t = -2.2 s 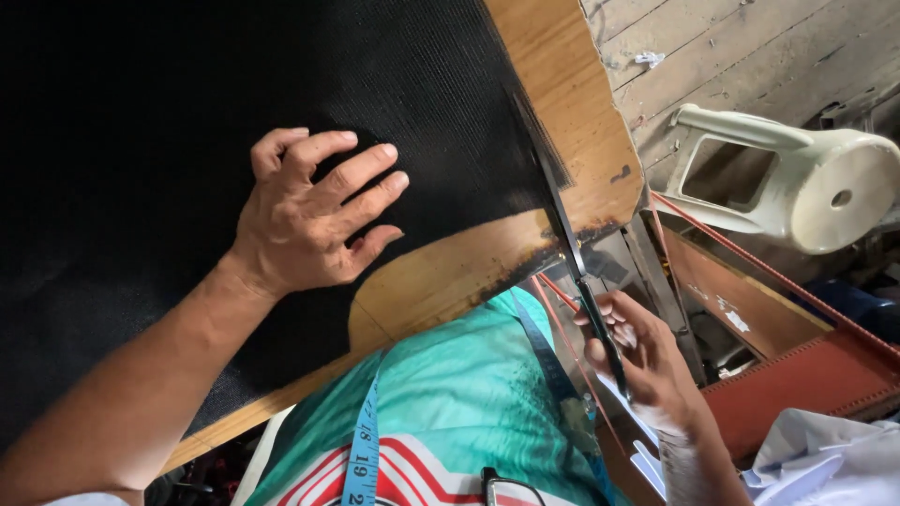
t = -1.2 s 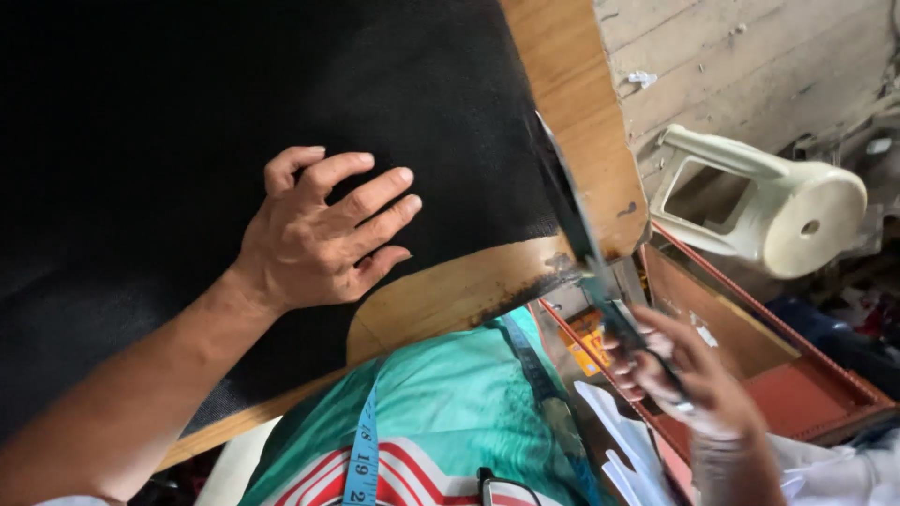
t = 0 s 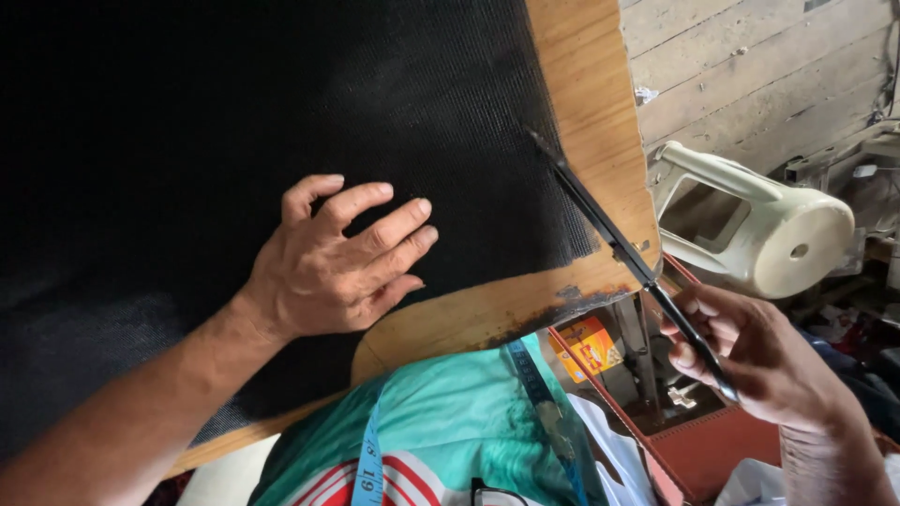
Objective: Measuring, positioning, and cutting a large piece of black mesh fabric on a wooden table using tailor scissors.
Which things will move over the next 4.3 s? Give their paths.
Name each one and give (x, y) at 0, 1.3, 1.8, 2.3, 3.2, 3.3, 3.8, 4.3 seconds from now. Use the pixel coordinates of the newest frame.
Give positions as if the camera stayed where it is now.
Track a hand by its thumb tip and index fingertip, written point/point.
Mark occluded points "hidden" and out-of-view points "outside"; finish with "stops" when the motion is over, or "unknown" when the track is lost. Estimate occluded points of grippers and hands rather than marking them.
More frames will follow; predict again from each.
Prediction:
large black-handled tailor scissors: (633, 261) (563, 229) (579, 260) (561, 222) (518, 213) (511, 210) (483, 192) (475, 177)
large black mesh fabric: (253, 169) (205, 93) (191, 83) (224, 155) (224, 154) (222, 152) (218, 168) (217, 181)
left hand: (429, 272)/(433, 234) (423, 262)/(433, 228) (410, 256)/(429, 213) (411, 51)/outside (411, 62)/outside (409, 63)/outside stops
right hand: (673, 353)/(680, 350) (571, 332)/(578, 342) (586, 353)/(579, 348) (568, 321)/(573, 330) (504, 299)/(514, 314) (494, 297)/(508, 315) (449, 284)/(449, 299) (434, 274)/(448, 293)

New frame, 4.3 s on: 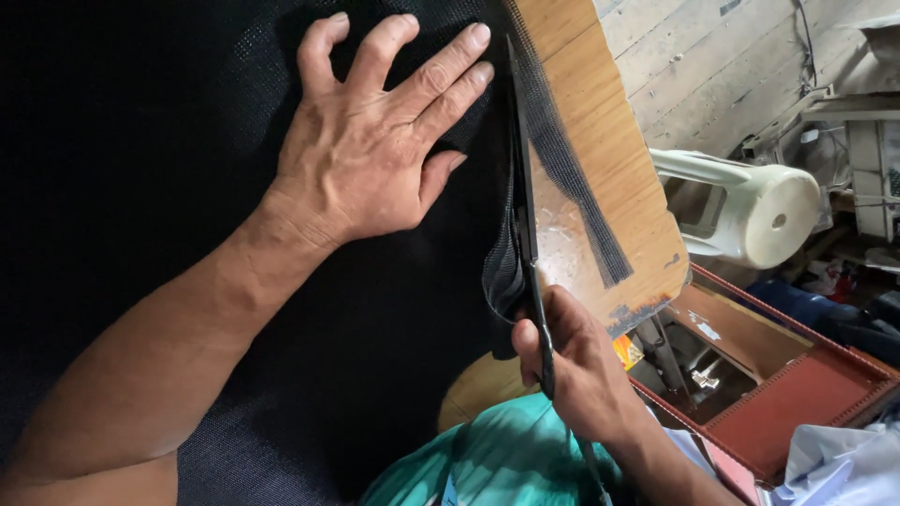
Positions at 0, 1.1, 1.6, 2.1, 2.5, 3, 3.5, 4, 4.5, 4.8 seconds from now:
large black-handled tailor scissors: (527, 236) (568, 225) (771, 84) (704, 63) (658, 154) (662, 180) (679, 179) (675, 160) (642, 168) (619, 167)
large black mesh fabric: (323, 288) (188, 181) (322, 292) (363, 341) (340, 319) (325, 301) (319, 300) (324, 302) (320, 297) (312, 297)
left hand: (459, 157)/(484, 64) (453, 153)/(487, 62) (494, 137)/(492, 86) (508, 119)/(491, 87) (498, 120)/(479, 84) (475, 119)/(472, 76) (473, 127)/(470, 70) (477, 134)/(474, 84) (474, 133)/(473, 74) (470, 136)/(471, 74)
right hand: (515, 325)/(523, 338) (626, 308)/(606, 313) outside/(855, 147) (842, 82)/(787, 110) (739, 218)/(721, 220) (788, 232)/(728, 245) (844, 224)/(772, 244) (797, 211)/(735, 220) (745, 228)/(676, 239) (691, 244)/(657, 240)

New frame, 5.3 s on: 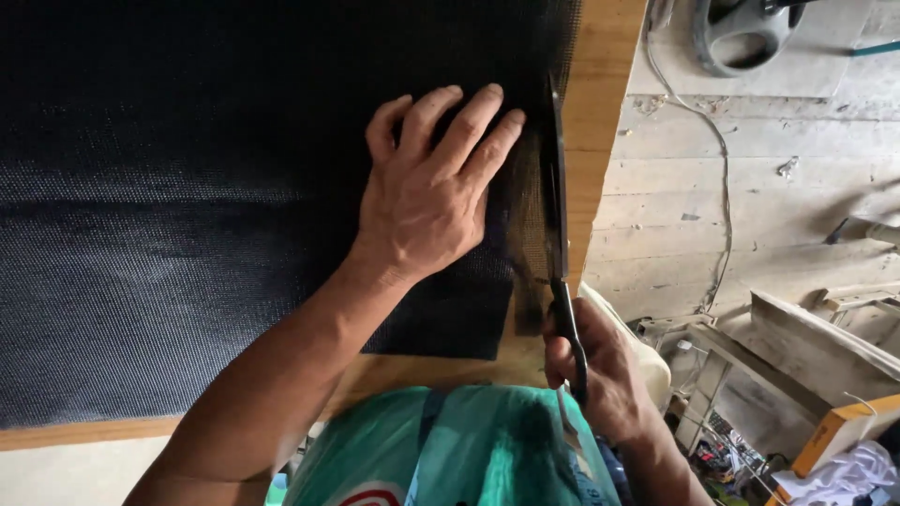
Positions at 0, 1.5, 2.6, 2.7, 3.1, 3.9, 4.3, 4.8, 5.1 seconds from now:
large black-handled tailor scissors: (557, 246) (548, 172) (543, 156) (548, 150) (605, 269) (764, 170) (748, 80) outside (846, 11)
large black mesh fabric: (253, 190) (234, 174) (229, 175) (223, 179) (216, 203) (337, 278) (349, 286) (448, 201) (441, 183)
left hand: (484, 160)/(518, 122) (485, 158)/(512, 115) (481, 160)/(516, 114) (475, 158)/(519, 112) (491, 166)/(526, 127) (578, 206)/(571, 170) (617, 199)/(598, 157) (628, 164)/(603, 127) (519, 184)/(518, 138)
right hand: (552, 343)/(547, 340) (527, 266)/(530, 282) (514, 242)/(522, 274) (521, 234)/(520, 271) (632, 341)/(615, 368) (828, 220)/(795, 230) (869, 123)/(852, 135) outside outside

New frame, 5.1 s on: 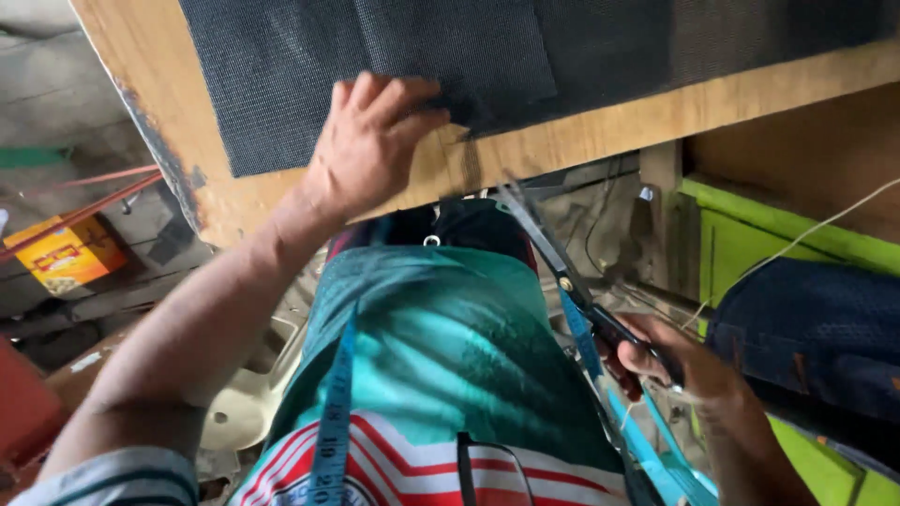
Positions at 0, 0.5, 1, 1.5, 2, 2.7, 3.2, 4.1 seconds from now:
large black-handled tailor scissors: (568, 281) (423, 265) (385, 213) (390, 166) (426, 142) (443, 160) (577, 258) (608, 246)
large black mesh fabric: (394, 49) outside outside outside outside outside outside (344, 3)
left hand: (411, 122)/(444, 106) (449, 66)/(483, 67) (450, 76)/(485, 85) (458, 80)/(489, 83) (450, 69)/(490, 75) (454, 69)/(488, 76) (445, 65)/(486, 79) (466, 129)/(503, 84)
right hand: (616, 345)/(607, 358) (406, 339)/(387, 350) (347, 257)/(308, 262) (332, 165)/(305, 199) (362, 153)/(340, 165) (395, 198)/(369, 215) (571, 336)/(550, 343) (660, 309)/(614, 328)

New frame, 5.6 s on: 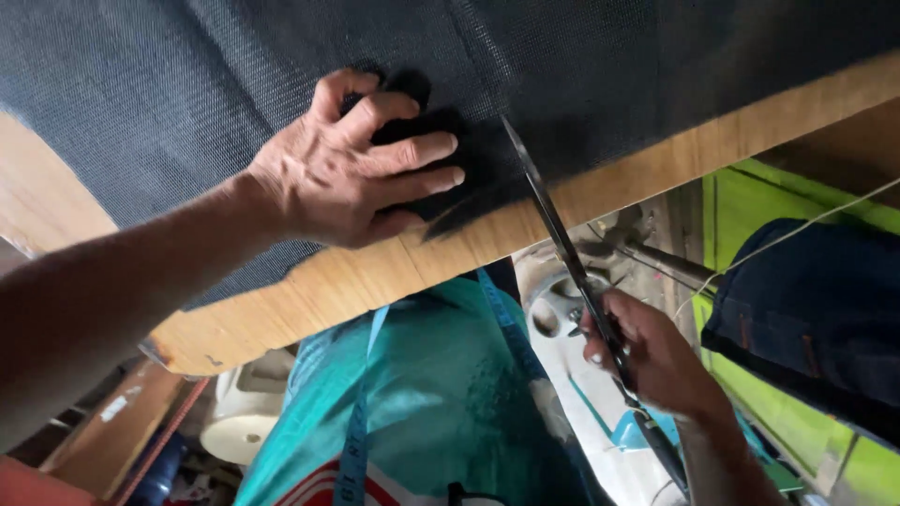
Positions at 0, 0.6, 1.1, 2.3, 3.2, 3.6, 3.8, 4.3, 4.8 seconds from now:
large black-handled tailor scissors: (577, 270) (544, 220) (536, 205) (509, 168) (422, 125) (402, 84) (390, 65) outside outside
large black mesh fabric: (281, 91) (262, 48) (237, 6) (252, 15) outside outside outside outside outside
left hand: (427, 219)/(457, 172) (419, 214)/(455, 169) (421, 221)/(456, 170) outside outside outside outside outside outside
right hand: (588, 344)/(587, 335) (560, 299)/(559, 307) (535, 281)/(542, 290) (496, 248)/(534, 268) (379, 216)/(402, 249) (342, 162)/(361, 222) (320, 143)/(338, 201) (271, 79)/(279, 163) (257, 4)/(248, 111)

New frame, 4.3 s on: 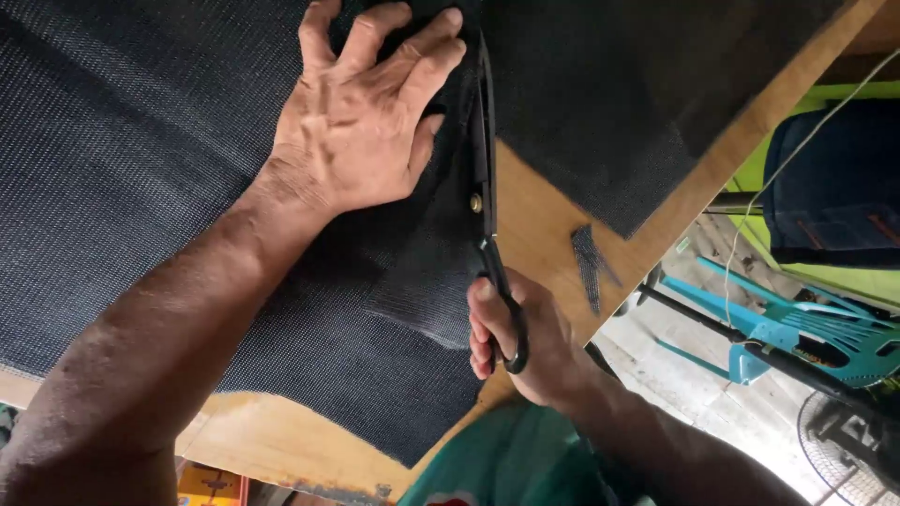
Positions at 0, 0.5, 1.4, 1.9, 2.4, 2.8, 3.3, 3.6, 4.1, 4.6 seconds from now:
large black-handled tailor scissors: (485, 205) (470, 175) (523, 170) (569, 120) (568, 101) (535, 57) (518, 38) (483, 3) outside outside
large black mesh fabric: (345, 239) (341, 240) (361, 223) (406, 220) (374, 170) (371, 167) (370, 166) (352, 163) (347, 160) (308, 130)
left hand: (429, 124)/(454, 46) (429, 123)/(453, 44) (432, 127)/(459, 50) (425, 134)/(454, 50) (436, 137)/(468, 47) (435, 145)/(467, 47) (438, 143)/(465, 51) (437, 148)/(465, 55) (438, 147)/(459, 65) (435, 153)/(456, 74)
right hand: (472, 285)/(483, 331) (463, 251)/(450, 308) (588, 228)/(546, 273) (612, 179)/(632, 220) (602, 175)/(631, 196) (569, 136)/(607, 150) (552, 121)/(587, 134) (521, 92)/(561, 105) (480, 28)/(532, 66) outside/(484, 23)

